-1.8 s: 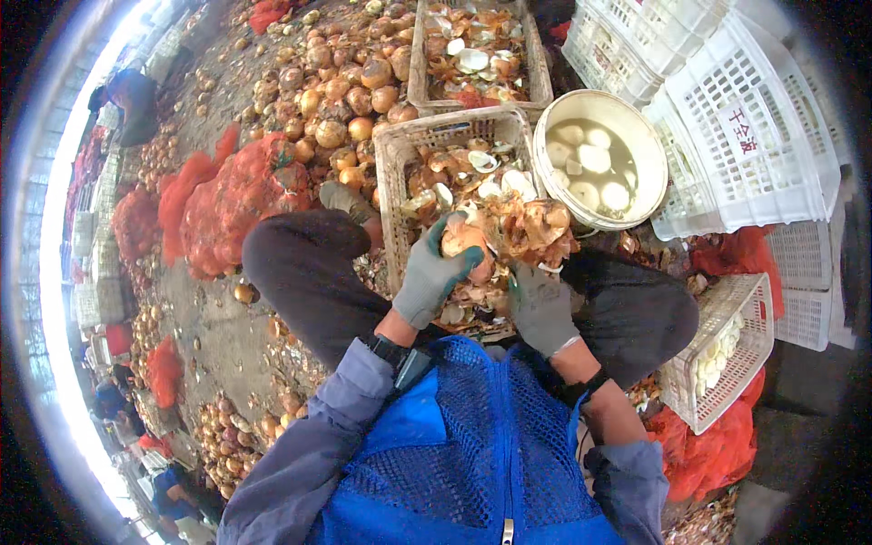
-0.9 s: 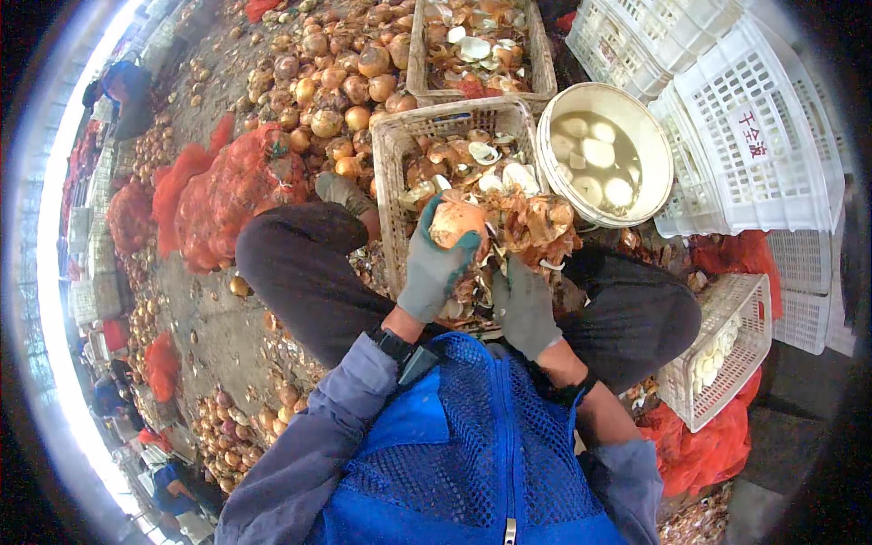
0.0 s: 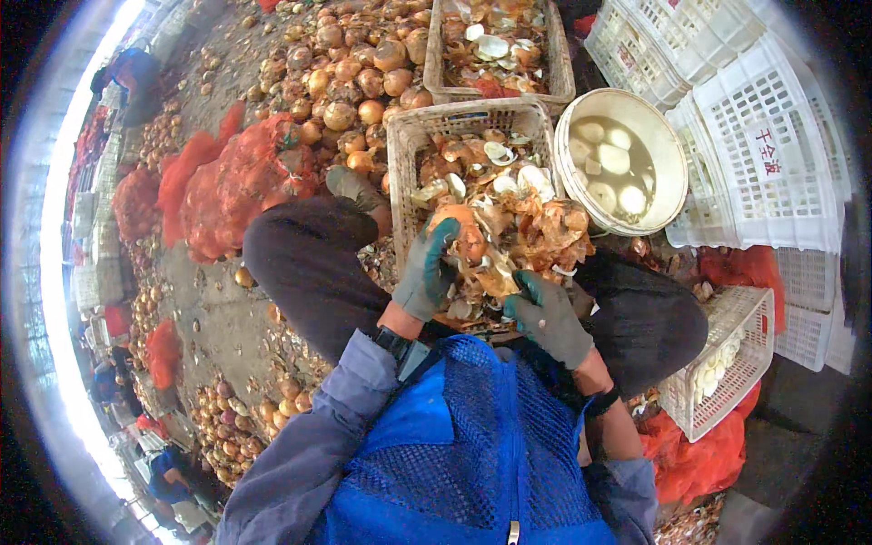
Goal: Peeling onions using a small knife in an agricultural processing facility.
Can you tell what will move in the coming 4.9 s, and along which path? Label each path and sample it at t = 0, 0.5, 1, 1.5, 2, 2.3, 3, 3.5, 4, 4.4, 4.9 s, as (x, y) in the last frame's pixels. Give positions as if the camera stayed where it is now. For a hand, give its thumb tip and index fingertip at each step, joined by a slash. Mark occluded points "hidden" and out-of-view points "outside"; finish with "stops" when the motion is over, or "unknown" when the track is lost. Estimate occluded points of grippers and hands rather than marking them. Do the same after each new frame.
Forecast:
large yellow onion: (456, 232) (387, 217) (385, 227) (397, 227) (392, 226) (396, 227) (394, 226) (384, 228) (419, 239) (459, 255) (494, 265)
small knife with wooden handle: (505, 277) (432, 241) (421, 243) (436, 246) (433, 247) (437, 249) (431, 249) (421, 221) (493, 203) (530, 223) (539, 232)
left hand: (446, 223)/(462, 215) (403, 212)/(371, 200) (399, 230)/(373, 213) (415, 235)/(385, 209) (409, 231)/(382, 211) (414, 232)/(386, 210) (404, 228)/(383, 211) (366, 235)/(375, 215) (396, 254)/(408, 228) (444, 260)/(461, 233) (511, 303)/(486, 210)
right hand: (512, 301)/(515, 282) (443, 267)/(444, 258) (427, 261)/(435, 251) (434, 261)/(440, 248) (429, 269)/(435, 259) (438, 273)/(440, 267) (430, 272)/(434, 246) (428, 247)/(430, 216) (479, 220)/(469, 216) (508, 227)/(509, 222) (524, 267)/(518, 242)

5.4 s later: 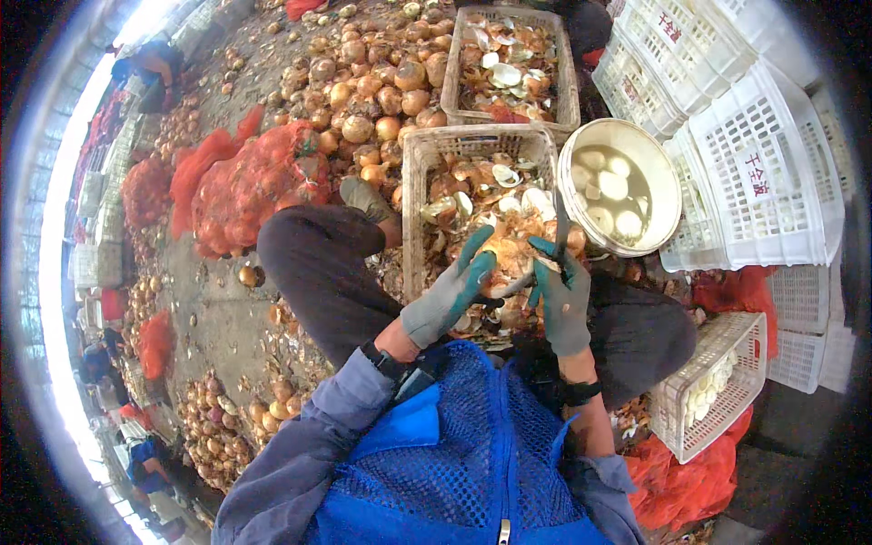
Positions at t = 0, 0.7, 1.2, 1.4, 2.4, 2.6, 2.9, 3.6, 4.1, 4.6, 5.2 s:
large yellow onion: (501, 263) (486, 264) (477, 258) (475, 256) (470, 245) (467, 247) (469, 250) (488, 256) (498, 258) (500, 268) (486, 261)
small knife with wooden handle: (559, 251) (521, 257) (547, 256) (525, 285) (495, 258) (493, 257) (496, 251) (544, 247) (571, 238) (562, 241) (536, 279)
left hand: (494, 265)/(492, 233) (489, 266)/(491, 244) (486, 274)/(472, 224) (485, 269)/(468, 222) (461, 246)/(459, 220) (464, 248)/(460, 223) (474, 253)/(463, 226) (481, 252)/(482, 223) (476, 252)/(494, 237) (482, 272)/(497, 242) (464, 279)/(484, 233)
right hand: (540, 261)/(534, 244) (508, 283)/(525, 252) (539, 285)/(541, 269) (524, 315)/(525, 301) (500, 278)/(510, 242) (494, 277)/(505, 237) (500, 271)/(506, 236) (511, 260)/(505, 260) (550, 238)/(536, 241) (543, 247)/(548, 251) (530, 293)/(538, 265)

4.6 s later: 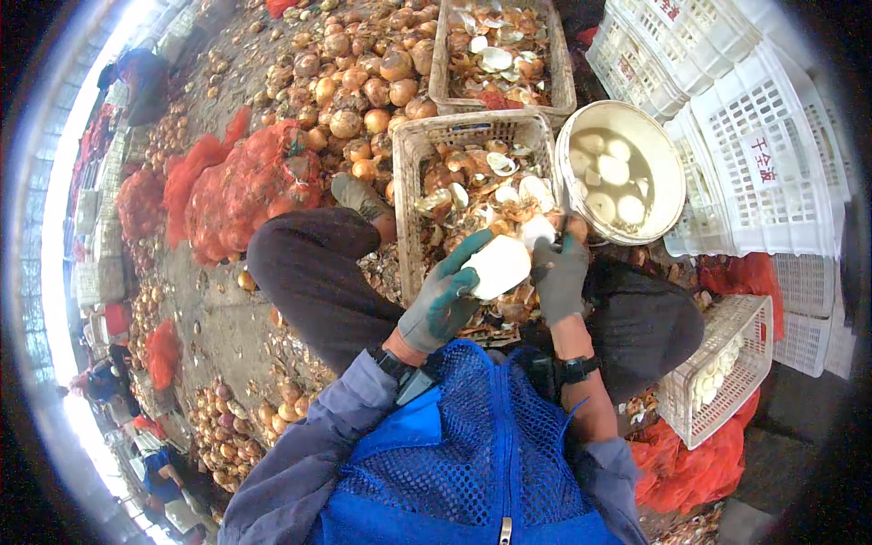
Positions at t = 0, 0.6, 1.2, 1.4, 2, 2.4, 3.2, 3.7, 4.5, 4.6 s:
small knife with wooden handle: (561, 232) (536, 275) (522, 267) (524, 268) (547, 267) (525, 260) (523, 262) (533, 267) (542, 306) (542, 307)
left hand: (479, 273)/(493, 238) (461, 281)/(479, 229) (469, 279)/(486, 233) (471, 280)/(487, 236) (458, 278)/(483, 238) (468, 280)/(487, 237) (472, 278)/(485, 243) (470, 286)/(496, 247) stops
right hand: (542, 238)/(548, 242) (531, 290)/(538, 260) (522, 291)/(532, 247) (523, 290)/(531, 250) (541, 286)/(545, 263) (523, 290)/(536, 252) (527, 288)/(524, 267) (536, 279)/(539, 259) (551, 334)/(553, 322) (549, 332)/(552, 319)

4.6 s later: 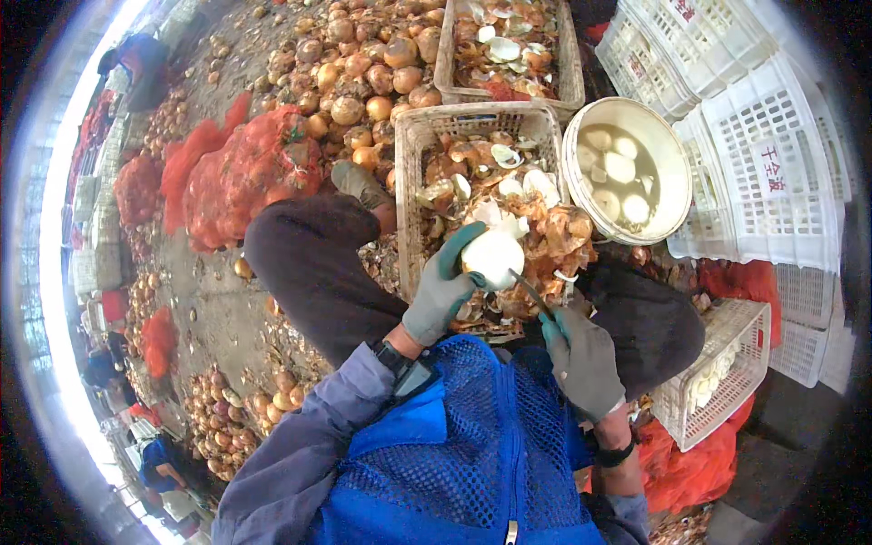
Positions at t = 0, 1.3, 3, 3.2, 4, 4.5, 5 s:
large yellow onion: (493, 259) (586, 222) hidden hidden hidden hidden hidden
small knife with wooden handle: (544, 305) (598, 293) (511, 227) (541, 231) (533, 248) (521, 235) (547, 212)
small yellow onion: hidden hidden hidden hidden (361, 147) (351, 133) (468, 185)
left hand: (476, 279)/(481, 229) (455, 226)/(469, 202) (348, 169)/(348, 172) (381, 180)/(375, 181) (378, 168)/(368, 156) (363, 123)/(358, 127) (468, 186)/(478, 181)
right hand: (550, 331)/(553, 318) (617, 300)/(583, 296) (528, 242)/(524, 246) (536, 245)/(533, 248) (526, 261)/(527, 263) (517, 246)/(520, 251) (534, 223)/(530, 230)

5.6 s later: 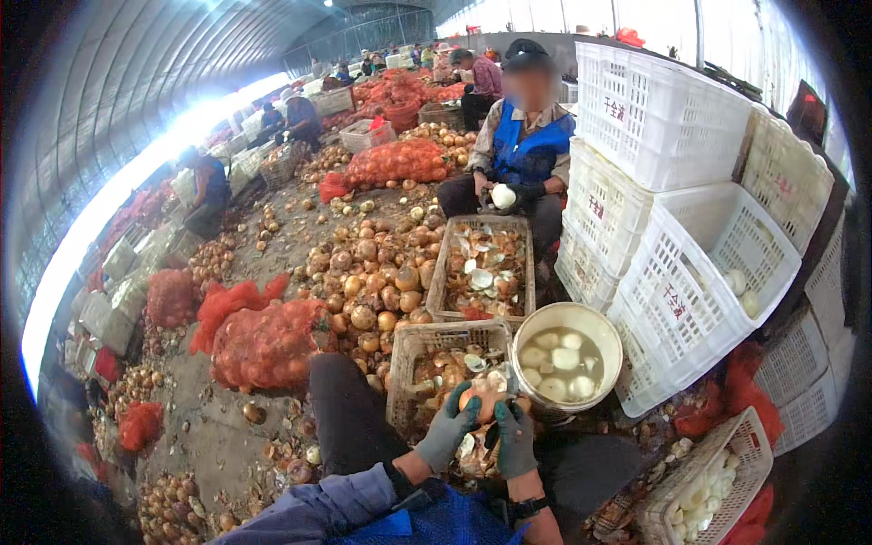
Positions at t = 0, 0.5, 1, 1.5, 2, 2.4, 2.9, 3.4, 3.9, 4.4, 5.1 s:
small knife with wooden handle: (512, 405) (495, 402) (496, 400) (477, 420) (475, 428) (497, 435) (488, 411) (511, 410) (489, 424) (488, 439) hidden
small yellow onion: (482, 403) (467, 411) (465, 417) (446, 404) (449, 410) (439, 401) (458, 405) (481, 409) (466, 412) (454, 410) (468, 422)
left hand: (475, 399)/(472, 386) (480, 425)/(462, 392) (476, 423)/(469, 405) (453, 407)/(449, 388) (461, 419)/(449, 392) (433, 402)/(445, 392) (448, 408)/(457, 385) (462, 436)/(466, 391) (465, 419)/(470, 400) (447, 407)/(460, 390) (468, 416)/(471, 404)
right hand: (500, 407)/(494, 406) (485, 407)/(484, 415) (484, 412)/(487, 408) (475, 431)/(481, 414) (469, 442)/(482, 414) (486, 441)/(499, 421) (486, 429)/(473, 427) (508, 410)/(493, 414) (479, 428)/(490, 411) (492, 464)/(494, 453) (498, 461)/(499, 447)

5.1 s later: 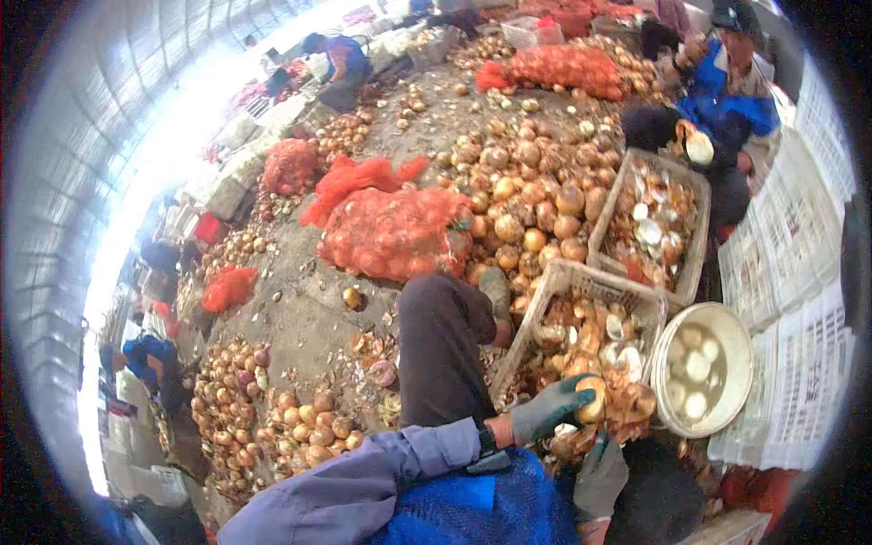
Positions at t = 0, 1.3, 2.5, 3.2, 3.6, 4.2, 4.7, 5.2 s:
small knife with wooden handle: hidden hidden (597, 422) (626, 420) (625, 424) (660, 403) (615, 419) (619, 424)
small yellow onion: (589, 399) (595, 391) (577, 386) (586, 413) (591, 412) (577, 416) (584, 410) (582, 407)
left hand: (594, 396)/(599, 378) (604, 409)/(600, 372) (588, 397)/(588, 384) (590, 411)/(607, 399) (587, 392)/(604, 394) (578, 387)/(594, 397) (585, 393)/(597, 391) (585, 401)/(596, 393)
right hand: (593, 453)/(602, 437) (589, 438)/(597, 428) (592, 437)/(579, 443) (621, 426)/(602, 434) (622, 429)/(600, 445) (657, 408)/(636, 416) (608, 420)/(600, 418) (612, 430)/(610, 416)

